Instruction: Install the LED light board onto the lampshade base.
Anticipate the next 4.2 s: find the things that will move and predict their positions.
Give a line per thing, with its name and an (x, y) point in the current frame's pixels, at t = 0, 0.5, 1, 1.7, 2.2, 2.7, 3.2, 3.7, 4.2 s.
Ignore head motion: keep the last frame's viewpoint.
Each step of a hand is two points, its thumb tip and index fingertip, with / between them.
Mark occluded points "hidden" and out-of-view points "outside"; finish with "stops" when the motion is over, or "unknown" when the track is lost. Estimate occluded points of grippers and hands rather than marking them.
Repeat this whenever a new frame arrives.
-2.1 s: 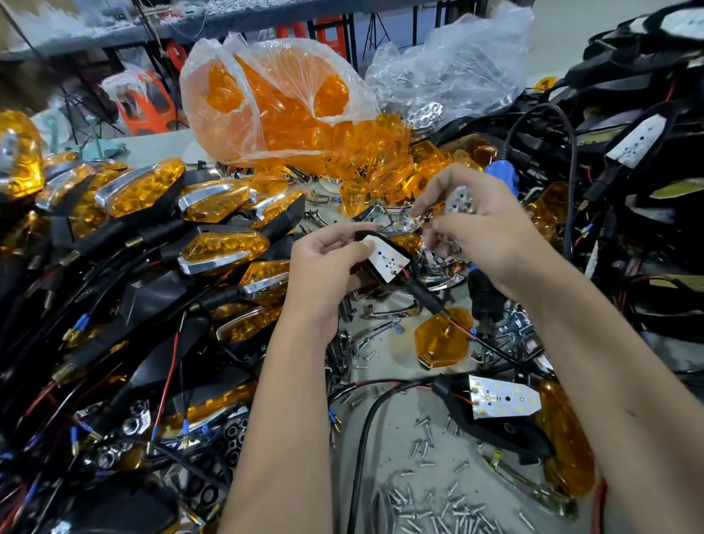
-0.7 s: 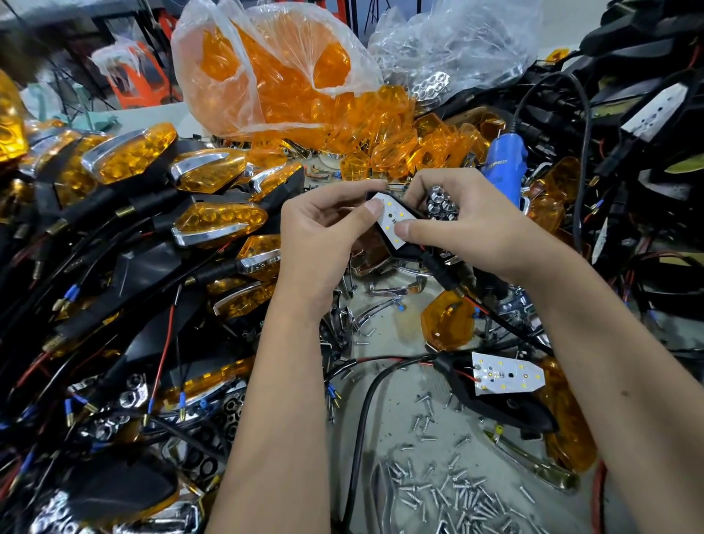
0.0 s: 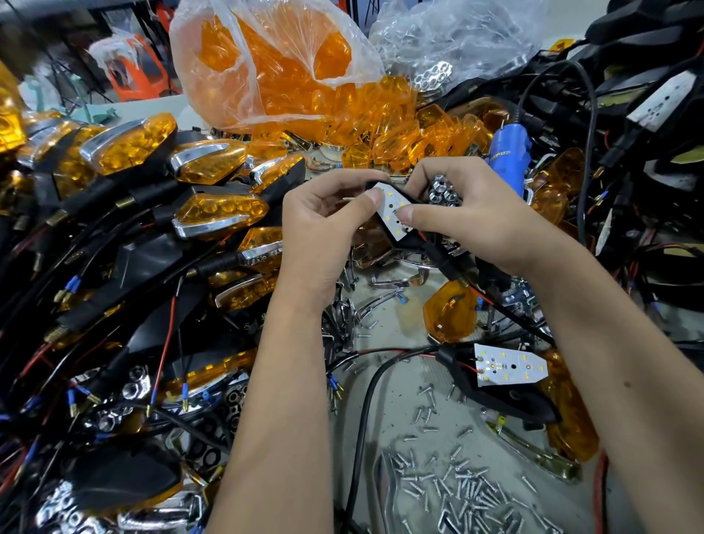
black turn signal base with cable: (405, 233) (407, 236) (410, 237) (414, 241) (412, 248) (419, 256) (433, 255) (412, 231) (420, 219)
white LED board: (394, 210) (396, 212) (399, 214) (401, 221) (398, 232) (392, 243) hidden hidden hidden
chrome multi-hole reflector: (443, 193) (442, 193) (443, 193) (439, 198) (440, 175) (407, 226) (402, 233) (394, 210) (404, 212)
left hand: (375, 197)/(384, 181) (378, 197)/(387, 185) (386, 197)/(389, 190) (385, 205)/(385, 199) (382, 218)/(380, 215) (390, 220)/(386, 215) (395, 220)/(392, 214) (381, 202)/(379, 201) (388, 202)/(381, 197)
right hand: (396, 210)/(409, 212) (398, 211)/(415, 215) (401, 212)/(417, 215) (397, 219)/(417, 222) (438, 183)/(434, 143) (403, 224)/(394, 198) (397, 228)/(395, 211) (398, 218)/(387, 218) (410, 233)/(406, 217)

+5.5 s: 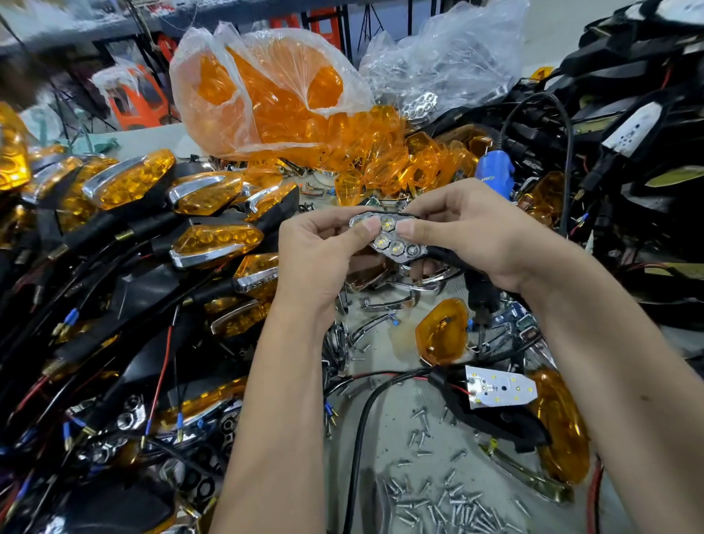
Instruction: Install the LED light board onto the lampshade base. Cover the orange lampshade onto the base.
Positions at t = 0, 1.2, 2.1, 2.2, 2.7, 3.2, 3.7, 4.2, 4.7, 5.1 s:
black turn signal base with cable: (418, 247) (348, 279) (366, 267) (372, 265) (381, 266) (375, 281) (381, 283) (386, 277) (390, 286) (388, 291)
chrome multi-hole reflector: (389, 237) (343, 248) (358, 241) (362, 238) (373, 232) (370, 257) hidden hidden hidden hidden
orange lampshade with chrome strip: (442, 331) (440, 338) (428, 219) (427, 228) (415, 280) (431, 180) (384, 235) (382, 232) (385, 239) (384, 247)
left hand: (371, 224)/(373, 215) (338, 212)/(356, 220) (352, 208)/(363, 206) (357, 203)/(366, 202) (370, 206)/(385, 205) (364, 226)/(375, 224) (369, 228)/(389, 225) (375, 229)/(393, 222) (377, 221)/(401, 211) (343, 178)/(417, 209)
right hand: (396, 226)/(393, 236) (427, 327)/(422, 321) (431, 187)/(415, 205) (424, 169)/(413, 219) (372, 239)/(424, 267) (431, 179)/(419, 188) (385, 233)/(380, 199) (384, 223)/(367, 191) (385, 238)/(369, 202) (379, 247)/(369, 208)

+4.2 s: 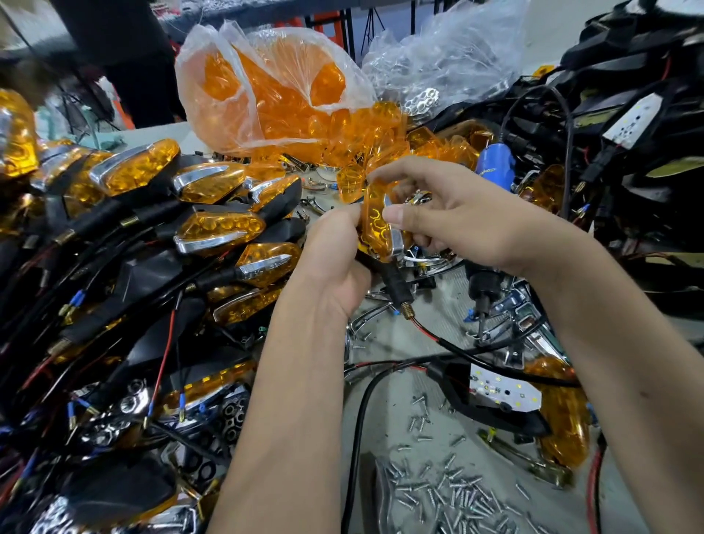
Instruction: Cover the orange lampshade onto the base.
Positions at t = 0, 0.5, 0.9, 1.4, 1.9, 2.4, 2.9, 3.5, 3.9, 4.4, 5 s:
black turn signal base with cable: (387, 268) (390, 274) (389, 278) (382, 231) (395, 191) (392, 191) (391, 186) (393, 175) (378, 168) (382, 168) (372, 197)
orange lampshade with chrome strip: (383, 220) (386, 227) (385, 234) (409, 212) (419, 193) (419, 194) (417, 193) (368, 150) (376, 189) (375, 187) (359, 197)
left hand: (376, 218)/(394, 213) (378, 211)/(402, 202) (345, 167)/(418, 198) (380, 163)/(398, 199) (405, 212)/(394, 184) (398, 206)/(386, 176) (397, 199)/(387, 167) (360, 175)/(374, 166) (341, 175)/(352, 152) (346, 175)/(357, 162) (338, 166)/(362, 176)
right hand: (385, 210)/(369, 179) (385, 224)/(370, 189) (379, 233)/(370, 195) (404, 222)/(407, 185) (422, 203)/(428, 171) (421, 188)/(412, 170) (422, 175)/(413, 157) (375, 190)/(373, 145) (383, 207)/(381, 147) (385, 187)/(384, 155) (362, 204)/(379, 186)

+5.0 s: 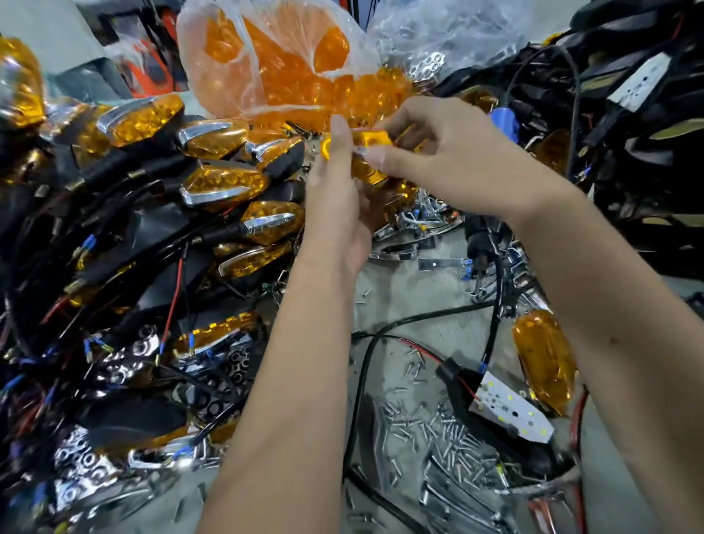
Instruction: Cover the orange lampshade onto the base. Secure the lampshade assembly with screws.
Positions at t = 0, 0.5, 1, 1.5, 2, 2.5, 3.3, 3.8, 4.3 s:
black turn signal base with cable: (374, 154) (316, 156) (319, 157) (355, 180) (373, 185) (386, 188) (390, 199) (390, 202) hidden
orange lampshade with chrome strip: (361, 154) (301, 155) (301, 159) hidden hidden hidden hidden hidden hidden
small silver screw: hidden hidden hidden (387, 142) (390, 165) hidden hidden hidden hidden
blue electric screwdriver: (503, 127) (503, 127) (503, 127) (503, 127) (503, 127) (503, 127) (490, 162) (503, 141) hidden
left hand: (341, 121)/(364, 136) (302, 134)/(298, 143) (312, 129)/(343, 146) (328, 123)/(373, 157) (355, 135)/(395, 175) (377, 134)/(414, 180) (423, 184)/(413, 185) (417, 198)/(405, 196) unknown
right hand: (364, 158)/(381, 143) (392, 402)/(394, 375) (376, 280)/(387, 281) (396, 147)/(393, 138) (397, 167)/(396, 167) (406, 175)/(415, 177) (445, 175)/(521, 144) (484, 119)/(491, 136) unknown

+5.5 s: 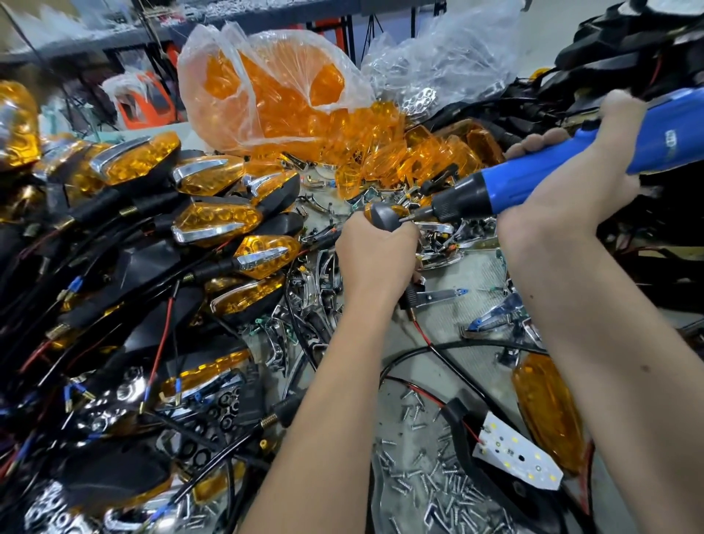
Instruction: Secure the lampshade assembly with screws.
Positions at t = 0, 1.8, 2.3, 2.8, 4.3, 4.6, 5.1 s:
black turn signal base with cable: hidden hidden hidden hidden (367, 186) (384, 190) (440, 107)
orange lampshade with chrome strip: hidden hidden hidden hidden (356, 192) (368, 187) (457, 86)

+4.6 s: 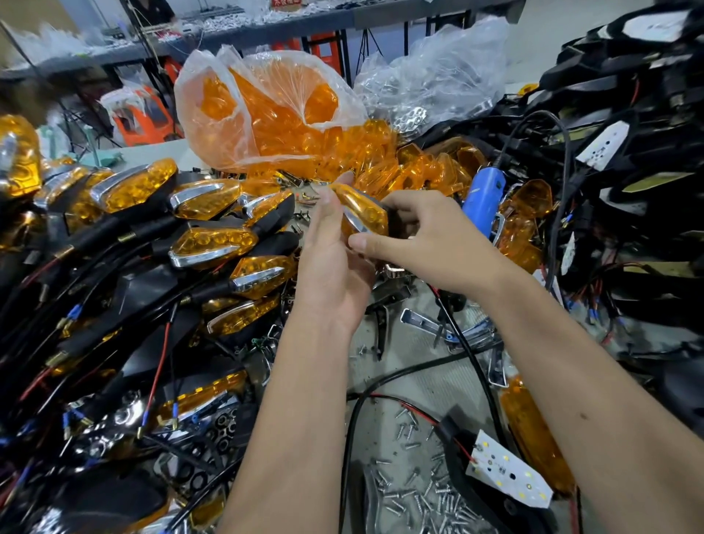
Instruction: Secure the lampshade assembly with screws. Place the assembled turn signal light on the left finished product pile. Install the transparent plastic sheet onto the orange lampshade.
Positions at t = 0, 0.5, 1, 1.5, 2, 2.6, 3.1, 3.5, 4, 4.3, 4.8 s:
black turn signal base with cable: (374, 215) (425, 138) (71, 140) (58, 168) hidden hidden hidden hidden hidden hidden hidden
orange lampshade with chrome strip: (359, 212) (440, 118) (79, 125) (67, 157) hidden hidden hidden hidden hidden hidden hidden
orange lampshade: hidden hidden hidden hidden hidden (538, 219) (523, 211) (538, 189) (375, 241) (354, 240) (372, 234)
shiny plastic trim strip: hidden hidden hidden hidden hidden hidden hidden hidden (418, 321) (384, 310) (409, 228)
left hand: (330, 191)/(358, 182) (372, 203)/(382, 211) outside/(8, 233) (10, 177)/outside (446, 200)/(450, 192) (513, 212)/(514, 204) (472, 221)/(484, 216) (508, 177)/(502, 204) (386, 220)/(377, 218) (349, 222)/(359, 228) (360, 228)/(360, 226)
right hand: (349, 234)/(369, 234) (417, 122)/(420, 140) (71, 144)/(112, 106) (104, 125)/(131, 98) (521, 211)/(528, 221) (599, 234)/(575, 239) (515, 248)/(526, 232) (500, 235)/(531, 159) (447, 307)/(431, 312) (402, 312)/(399, 302) (406, 212)/(422, 214)

